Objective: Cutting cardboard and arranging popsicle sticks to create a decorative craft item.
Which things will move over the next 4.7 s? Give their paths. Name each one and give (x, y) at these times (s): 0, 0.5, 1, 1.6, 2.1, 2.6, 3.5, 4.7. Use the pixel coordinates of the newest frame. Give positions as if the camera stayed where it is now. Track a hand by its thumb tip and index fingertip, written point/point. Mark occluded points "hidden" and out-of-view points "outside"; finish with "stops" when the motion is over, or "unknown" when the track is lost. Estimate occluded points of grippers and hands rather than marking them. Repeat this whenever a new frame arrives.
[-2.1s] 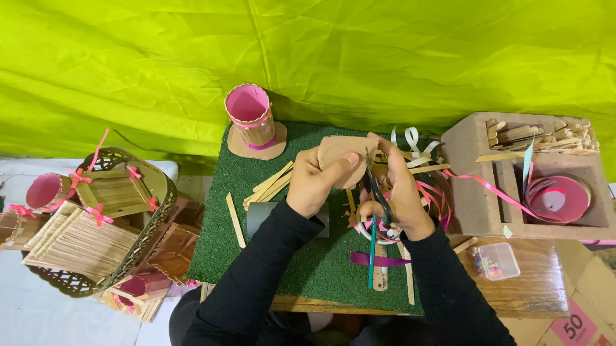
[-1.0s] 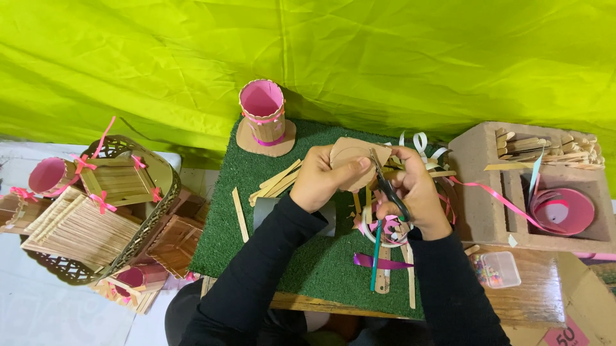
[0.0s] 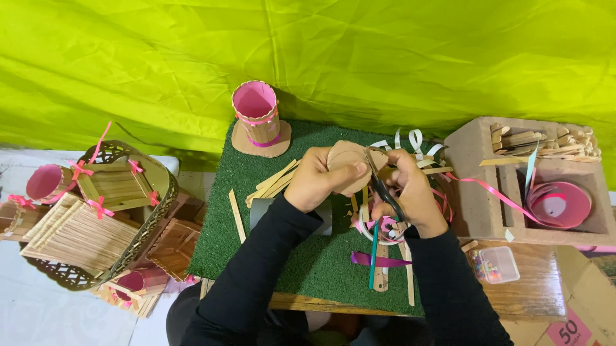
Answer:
round cardboard piece: (350, 165) (351, 170) (351, 172) (353, 159) (344, 154) (335, 144) (351, 159) (343, 156)
left hand: (361, 169)/(355, 171) (365, 175)/(356, 177) (363, 175)/(357, 176) (366, 160)/(363, 165) (357, 153)/(354, 159) (346, 144)/(342, 147) (362, 160)/(359, 165) (357, 147)/(354, 148)
right hand: (369, 221)/(380, 158) (378, 217)/(388, 165) (375, 220)/(388, 169) (367, 219)/(380, 162) (370, 200)/(394, 166) (376, 227)/(373, 178) (374, 218)/(381, 173) (360, 204)/(387, 173)

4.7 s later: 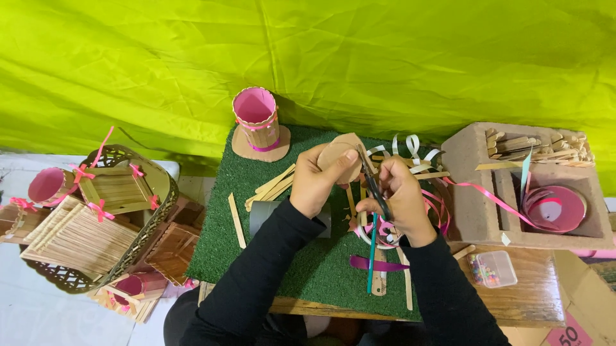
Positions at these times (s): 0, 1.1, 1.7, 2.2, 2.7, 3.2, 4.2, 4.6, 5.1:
round cardboard piece: (341, 160) (349, 167) (344, 166) (348, 169) (348, 173) (347, 176) (350, 168) stops
curved cardboard scrap: hidden (350, 134) (358, 139) (367, 135) (365, 138) (371, 137) (374, 133) (361, 134) (366, 134)
left hand: (354, 151)/(352, 152) (366, 163)/(362, 161) (356, 161)/(355, 161) (361, 165)/(360, 163) (361, 168)/(361, 165) (358, 175)/(357, 172) (362, 166)/(360, 167) (363, 166)/(359, 169) (359, 171)/(360, 169)
right hand: (358, 207)/(385, 177) (369, 229)/(379, 137) (364, 215)/(379, 161) (371, 217)/(388, 170) (373, 224)/(384, 174) (370, 224)/(382, 177) (369, 218)/(389, 173) stops

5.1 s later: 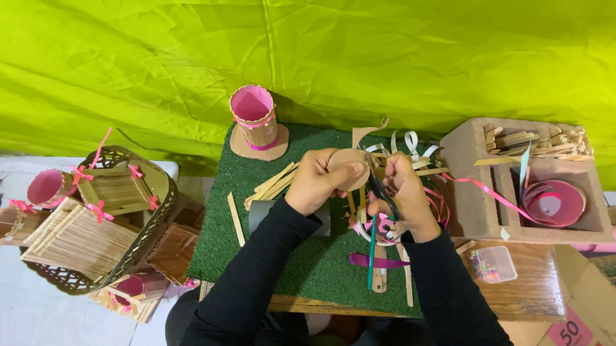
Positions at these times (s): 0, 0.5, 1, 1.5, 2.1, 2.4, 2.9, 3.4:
round cardboard piece: (348, 169) (348, 173) (348, 177) (343, 176) (347, 162) (344, 154) (330, 141) (256, 200)
black and green scissors: (379, 188) (380, 192) (378, 193) (377, 189) (417, 176) (402, 182) (389, 208) hidden
gray plastic tube: (289, 218) (289, 218) (289, 218) (289, 218) (289, 218) (289, 218) (289, 218) (307, 207)
curved cardboard scrap: (365, 132) (366, 134) (358, 136) (340, 146) hidden hidden hidden (327, 168)
left hand: (358, 169)/(359, 166) (363, 173)/(362, 171) (362, 179)/(360, 176) (358, 177)/(354, 175) (342, 157)/(350, 155) (336, 154)/(347, 142) (324, 140)/(328, 132) (245, 199)/(244, 185)
right hand: (367, 215)/(388, 174) (368, 220)/(386, 177) (369, 227)/(379, 176) (367, 214)/(389, 178) (403, 187)/(431, 155) (399, 205)/(407, 171) (379, 204)/(390, 187) (332, 236)/(339, 207)

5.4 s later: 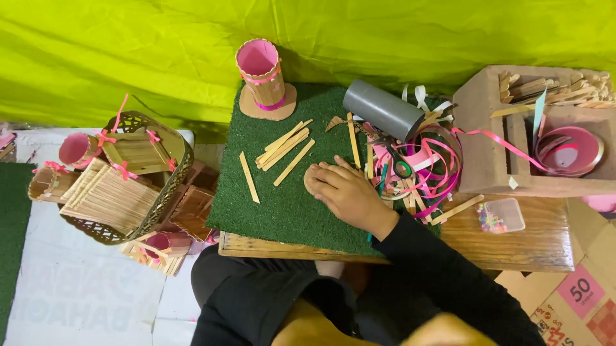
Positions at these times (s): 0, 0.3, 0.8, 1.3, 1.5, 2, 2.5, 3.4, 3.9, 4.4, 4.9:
round cardboard piece: (320, 180) (319, 178) (321, 176) (322, 166) (323, 166) (321, 165) stops
wooden popsicle stick: hidden hidden hidden hidden (290, 145) (302, 150) (291, 145) (301, 158) (302, 159) (310, 160) (292, 159)
right hand: (313, 196)/(309, 182) (314, 195)/(310, 180) (314, 188)/(321, 173) (319, 178)/(322, 159) (323, 175)/(324, 160) (331, 168)/(330, 156) (317, 184)/(324, 169) (340, 148)/(340, 138) (324, 166)/(323, 162) (321, 175)/(324, 163) (319, 177)/(321, 164)

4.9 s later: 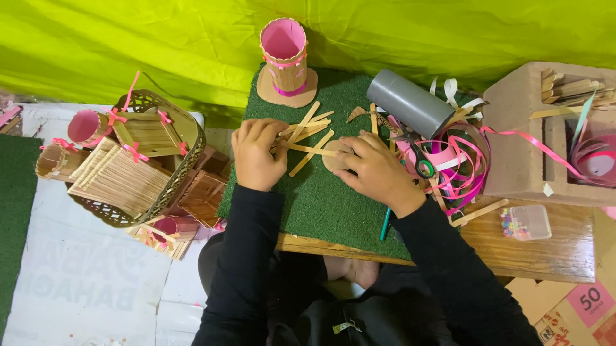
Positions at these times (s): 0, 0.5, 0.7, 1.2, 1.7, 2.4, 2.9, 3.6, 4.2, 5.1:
teal pencil: (388, 217) (388, 217) (388, 217) (388, 217) (388, 217) (388, 217) (388, 217) (388, 217) (388, 217) (361, 181)
wooden popsicle stick: (310, 150) (316, 151) (313, 150) (321, 154) (322, 151) (326, 152) (327, 153) (326, 154) (327, 153) (323, 148)
left hand: (280, 142)/(286, 129) (298, 157)/(297, 144) (294, 151)/(293, 143) (317, 155)/(316, 147) (315, 147)/(312, 149) (317, 153)/(319, 153) (318, 153)/(322, 155) (316, 152)/(321, 157) (316, 155)/(319, 157) (312, 149)/(317, 149)
right hand: (336, 170)/(339, 157) (339, 169)/(343, 156) (336, 170)/(338, 155) (330, 174)/(337, 149) (335, 172)/(340, 155) (334, 171)/(338, 154) (336, 171)/(336, 155) (339, 171)/(339, 145) (338, 171)/(339, 154) (389, 165)/(387, 154)

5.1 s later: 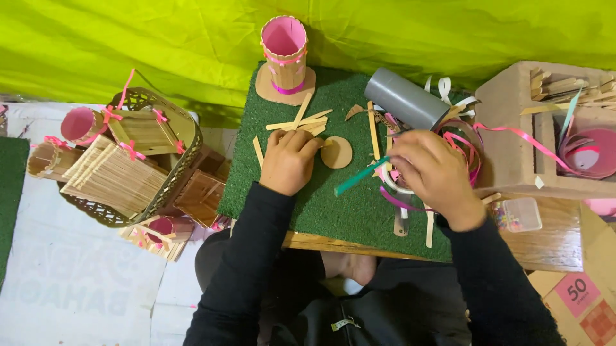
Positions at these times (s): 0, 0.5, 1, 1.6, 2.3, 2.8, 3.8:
teal pencil: (366, 173) (381, 115) (376, 135) (371, 138) (370, 140) (355, 138) (372, 132)
left hand: (314, 144)/(318, 145) (322, 158)/(320, 144) stops
right hand: (391, 159)/(389, 149) (365, 123)/(349, 134) (345, 147)/(344, 141) (345, 147)/(342, 143) (344, 147)/(342, 144) (336, 146)/(343, 147) (345, 144)/(343, 143)

